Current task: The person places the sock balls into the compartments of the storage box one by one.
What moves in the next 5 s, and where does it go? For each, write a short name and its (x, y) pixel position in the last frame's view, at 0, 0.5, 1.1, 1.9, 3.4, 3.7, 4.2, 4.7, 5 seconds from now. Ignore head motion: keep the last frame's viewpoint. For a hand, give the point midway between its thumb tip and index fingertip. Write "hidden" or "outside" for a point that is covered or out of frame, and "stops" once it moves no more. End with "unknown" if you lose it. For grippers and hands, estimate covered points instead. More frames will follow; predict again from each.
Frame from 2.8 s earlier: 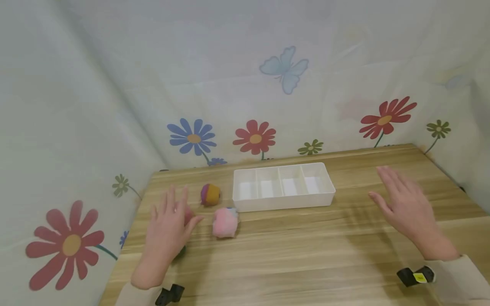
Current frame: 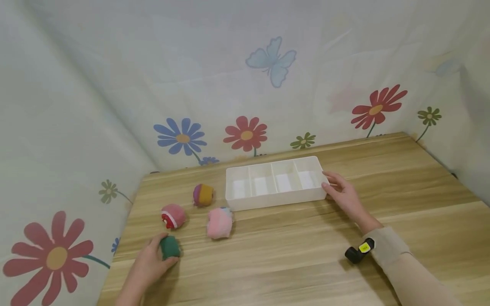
green and beige sock ball: (168, 248) (170, 245) (176, 232) (188, 219) (214, 192) (218, 189) (227, 182) (233, 180) (235, 180)
left hand: (170, 242) (171, 239) (178, 226) (189, 215) (216, 189) (219, 186) (227, 180) (232, 178) (235, 178)

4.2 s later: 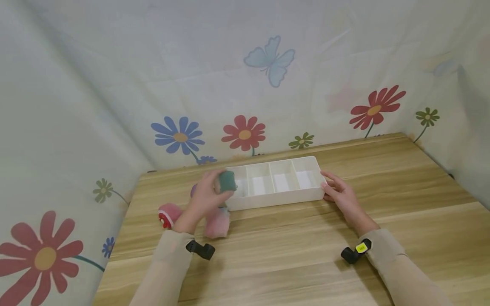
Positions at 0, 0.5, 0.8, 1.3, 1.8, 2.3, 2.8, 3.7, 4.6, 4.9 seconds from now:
green and beige sock ball: (225, 182) (231, 180) (233, 180) (237, 181) (239, 189) stops
left hand: (225, 180) (230, 178) (232, 178) (237, 180) (237, 182) (230, 184) (221, 189) (216, 207) (219, 220) (219, 222)

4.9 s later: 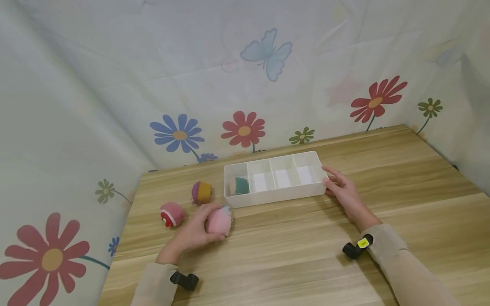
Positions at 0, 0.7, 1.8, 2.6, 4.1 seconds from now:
light pink and blue sock ball: (219, 221) (219, 218) (215, 209) (218, 200) (239, 183)
left hand: (221, 219) (220, 215) (216, 206) (219, 197) (238, 179)

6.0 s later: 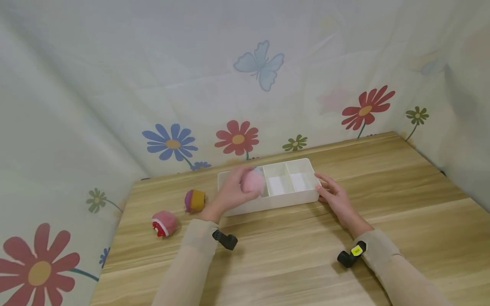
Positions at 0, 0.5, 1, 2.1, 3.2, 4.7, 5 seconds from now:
left hand: (252, 179) (254, 179) (255, 178) (246, 177) (230, 182) (197, 196) (191, 198)

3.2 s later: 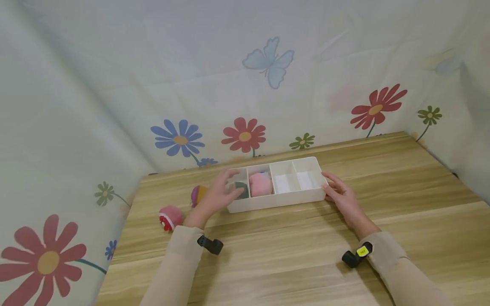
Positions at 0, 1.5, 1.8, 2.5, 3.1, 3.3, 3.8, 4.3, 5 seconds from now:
left hand: (236, 179) (204, 193) (198, 195) (175, 197) (174, 209) (175, 211) (179, 210) (180, 210) (184, 207)

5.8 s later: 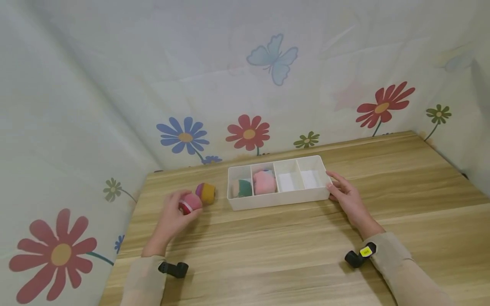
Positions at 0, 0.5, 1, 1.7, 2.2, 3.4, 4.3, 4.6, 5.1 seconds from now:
dark pink and red sock ball: (191, 205) (198, 200) (206, 197) (218, 190) (227, 187) (250, 181) (270, 178) (274, 176) (284, 177)
left hand: (193, 200) (201, 195) (208, 193) (220, 186) (229, 183) (253, 180) (271, 176) (276, 174) (284, 175)

